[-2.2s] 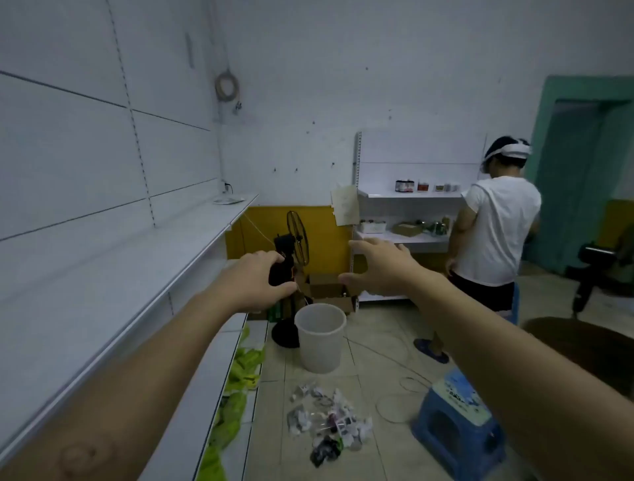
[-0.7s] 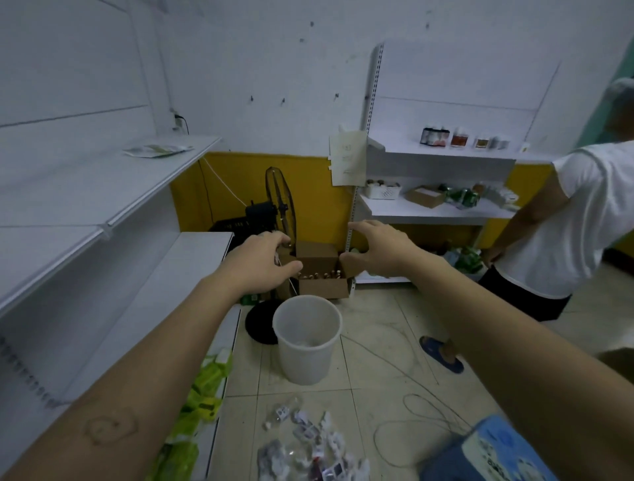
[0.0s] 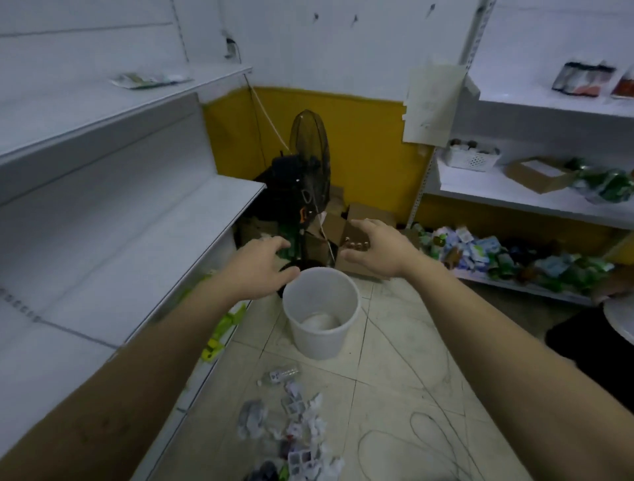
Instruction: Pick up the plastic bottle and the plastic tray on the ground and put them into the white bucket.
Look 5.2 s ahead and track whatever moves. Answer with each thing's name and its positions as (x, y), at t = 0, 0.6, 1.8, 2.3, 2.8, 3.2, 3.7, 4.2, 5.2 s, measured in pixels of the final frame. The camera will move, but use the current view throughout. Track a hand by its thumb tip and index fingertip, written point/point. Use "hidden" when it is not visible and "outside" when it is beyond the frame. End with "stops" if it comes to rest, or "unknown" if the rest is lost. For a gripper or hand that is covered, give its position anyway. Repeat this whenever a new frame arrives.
white paper scrap: hidden (290, 381) (290, 381) (292, 388) (293, 394) (281, 365) (264, 310) (307, 322) hidden
crumpled white paper: hidden (313, 398) (313, 398) (316, 403) (316, 404) (299, 379) (286, 317) hidden hidden
left hand: (302, 265)/(289, 239) (266, 288)/(255, 274) (290, 394)/(283, 388) (295, 394)/(296, 385) (292, 399)/(285, 389) (284, 369)/(279, 366) (267, 314)/(261, 309) (307, 312)/(300, 299) (274, 385)/(266, 373)
right hand: (339, 250)/(351, 218) (294, 272)/(301, 249) (308, 395)/(308, 381) (319, 407)/(322, 391) (318, 398)/(319, 393) (300, 372)/(301, 370) (287, 308)/(286, 308) (309, 306)/(307, 294) (295, 393)/(293, 384)

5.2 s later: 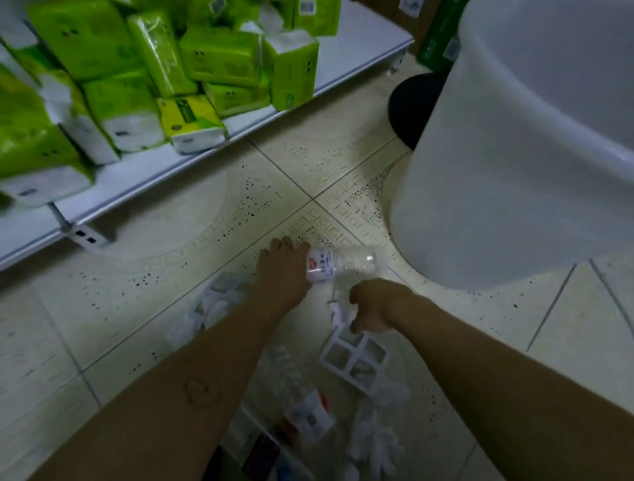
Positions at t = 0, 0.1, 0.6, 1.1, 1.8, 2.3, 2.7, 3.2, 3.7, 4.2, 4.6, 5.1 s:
small clear bottle with white label: (329, 264) (328, 260) (311, 241) (274, 13) outside (539, 69) (545, 120) stops
white plastic grid tray: (355, 357) (355, 357) (355, 357) (355, 357) (355, 357) (355, 357) (355, 357) (348, 368) (350, 361) (353, 309) (341, 237) (360, 318)
white plastic grid tray: (224, 293) (224, 293) (224, 293) (224, 293) (224, 293) (224, 293) (224, 293) (246, 306) (266, 306) (278, 262) (282, 192) (300, 260)
small white paper scrap: (340, 311) (342, 304) (344, 292) (361, 96) outside hidden hidden hidden hidden hidden hidden hidden
left hand: (308, 279)/(301, 245) (310, 282)/(296, 247) (305, 268)/(278, 240) (275, 71)/(225, 29) outside (417, 82)/(392, 31) (254, 263)/(249, 223) (240, 336)/(236, 312) (258, 316)/(251, 321) (257, 245)/(249, 251) (257, 179)/(252, 187) (270, 241)/(268, 244)
right hand: (352, 329)/(354, 301) (346, 331)/(345, 289) (347, 308)/(343, 298) (353, 102)/(360, 103) outside (484, 69)/outside (336, 245)/(321, 196) (333, 351)/(342, 319) (343, 367)/(365, 318) (360, 282)/(364, 289) (355, 222)/(357, 224) (364, 301)/(367, 309)

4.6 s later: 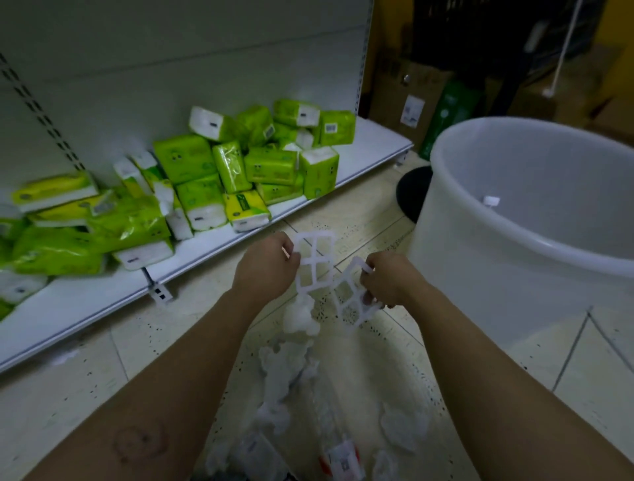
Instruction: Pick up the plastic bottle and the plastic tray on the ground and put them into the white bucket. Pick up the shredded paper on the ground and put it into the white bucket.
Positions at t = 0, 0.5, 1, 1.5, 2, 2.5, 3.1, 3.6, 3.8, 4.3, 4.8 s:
white plastic grid tray: (356, 293) (372, 357) (362, 349) (402, 176) (562, 161) hidden hidden hidden hidden hidden hidden
white plastic grid tray: (313, 260) (324, 312) (327, 299) (359, 120) (509, 113) hidden hidden hidden hidden hidden hidden
large crumpled white paper: (284, 365) (284, 365) (284, 365) (284, 365) (284, 365) (284, 365) (284, 365) (299, 362) (301, 362) (299, 343) (300, 333)
small white paper scrap: hidden hidden hidden (397, 351) (397, 351) (397, 351) (397, 351) (390, 349) (381, 349) (355, 344) (366, 294)
left hand: (296, 251)/(292, 256) (303, 297)/(301, 299) (304, 287)/(302, 291) (339, 146)/(332, 157) (463, 126)/(458, 139) (465, 181)/(461, 167) (329, 338)/(322, 313) (297, 388)/(286, 354) (303, 385)/(287, 356) (293, 352)/(285, 350) (294, 333)/(284, 330)
right hand: (366, 283)/(369, 285) (377, 349)/(380, 357) (372, 333)/(377, 336) (416, 148)/(418, 159) (582, 130)/(580, 138) (510, 133)/(510, 110) (393, 325)/(389, 295) (382, 375)/(385, 356) (379, 379)/(375, 358) (361, 350)/(348, 343) (317, 335)/(319, 338)

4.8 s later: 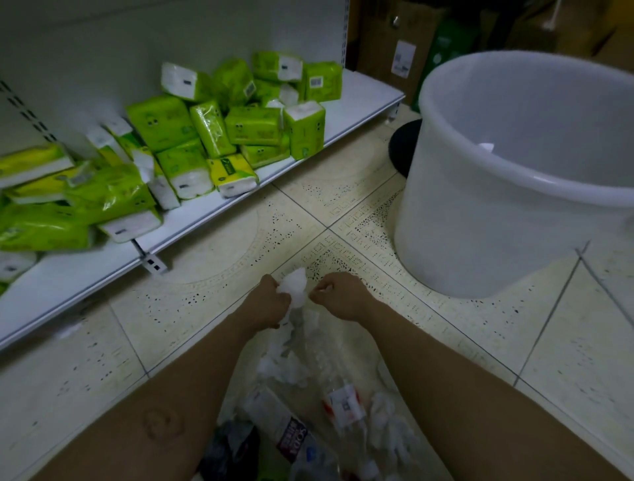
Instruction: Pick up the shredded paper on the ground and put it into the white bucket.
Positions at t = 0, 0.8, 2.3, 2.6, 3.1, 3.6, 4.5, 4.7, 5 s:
clear bottle with red and white label: (340, 391) (340, 391) (340, 391) (340, 391) (342, 394) (347, 330) outside (575, 53) hidden
white plastic grid tray: hidden (308, 315) (308, 315) (308, 315) (310, 309) (307, 272) (458, 12) (545, 14) (541, 67)
large crumpled white paper: (292, 289) (328, 87) hidden hidden hidden hidden hidden hidden hidden
small white paper scrap: (358, 250) (376, 119) hidden hidden hidden hidden hidden hidden hidden
left hand: (289, 292)/(279, 290) (325, 120)/(313, 119) (323, 296)/(312, 279) (319, 340)/(308, 305) (313, 318)/(307, 322) (300, 270)/(297, 282) (413, 58)/(401, 82) (455, 57)/(446, 76) (501, 94)/(489, 96)
right hand: (312, 291)/(314, 295) (364, 123)/(370, 114) (353, 300)/(353, 275) (325, 344)/(339, 316) (313, 382)/(339, 332) (326, 308)/(341, 302) outside (541, 55)/outside (554, 56)/(571, 22)

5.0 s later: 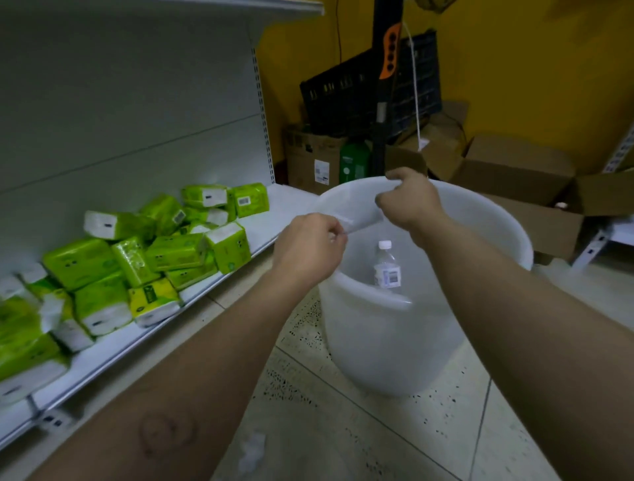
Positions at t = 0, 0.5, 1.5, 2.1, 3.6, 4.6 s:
crumpled white paper: outside outside outside outside (283, 261) hidden
small white paper scrap: (252, 452) (252, 452) (252, 452) (266, 467) (358, 212) hidden
left hand: (345, 229)/(342, 228) (280, 269)/(267, 242) outside/(213, 479) (209, 450)/(202, 458) (286, 217)/(274, 222) (260, 339)/(251, 326)
right hand: (379, 197)/(387, 172) (307, 228)/(303, 194) outside/(234, 437) (265, 469)/(263, 456) (359, 219)/(360, 213) (266, 307)/(254, 272)

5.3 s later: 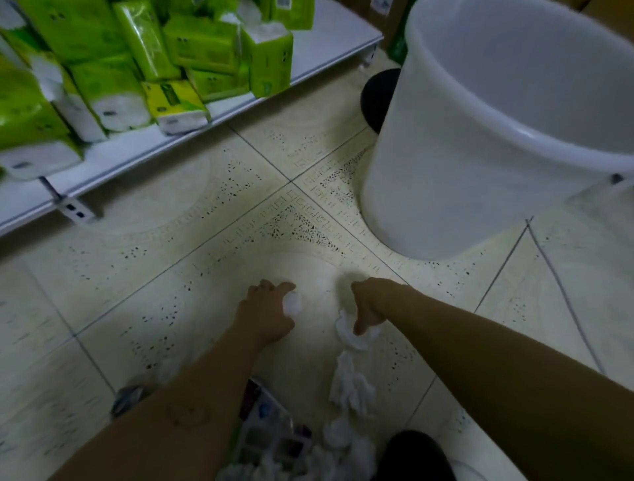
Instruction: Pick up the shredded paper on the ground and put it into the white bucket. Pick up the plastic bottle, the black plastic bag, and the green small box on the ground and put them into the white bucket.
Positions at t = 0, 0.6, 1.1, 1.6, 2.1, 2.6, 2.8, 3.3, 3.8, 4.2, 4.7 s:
clear bottle with purple label and cap: (260, 403) (260, 403) (260, 403) (260, 403) (260, 403) (260, 403) (260, 403) (269, 380) (296, 323) (308, 262) (327, 86)
small crumpled white paper: (291, 303) (282, 263) (294, 118) outside hidden hidden hidden hidden hidden hidden hidden
crumpled white paper: (356, 331) (326, 280) (331, 108) hidden hidden hidden hidden hidden hidden hidden hidden
long crumpled white paper: (352, 384) (352, 384) (352, 384) (352, 384) (352, 384) (352, 384) (352, 384) (352, 384) (380, 356) (372, 294) (416, 198)
left hand: (294, 318)/(290, 285) (286, 269)/(281, 257) (297, 135)/(295, 142) outside (436, 59)/(423, 20) (275, 309)/(283, 261) (258, 375)/(277, 325) (257, 374)/(271, 345) (285, 331)/(284, 297) (305, 267)/(287, 230) (316, 119)/(277, 78)
right hand: (353, 328)/(361, 297) (335, 289)/(328, 278) (329, 118)/(326, 127) outside outside (333, 331)/(300, 276) (351, 365)/(322, 313) (364, 404)/(334, 358) (383, 349)/(382, 341) (392, 296)/(380, 262) (433, 182)/(426, 179)

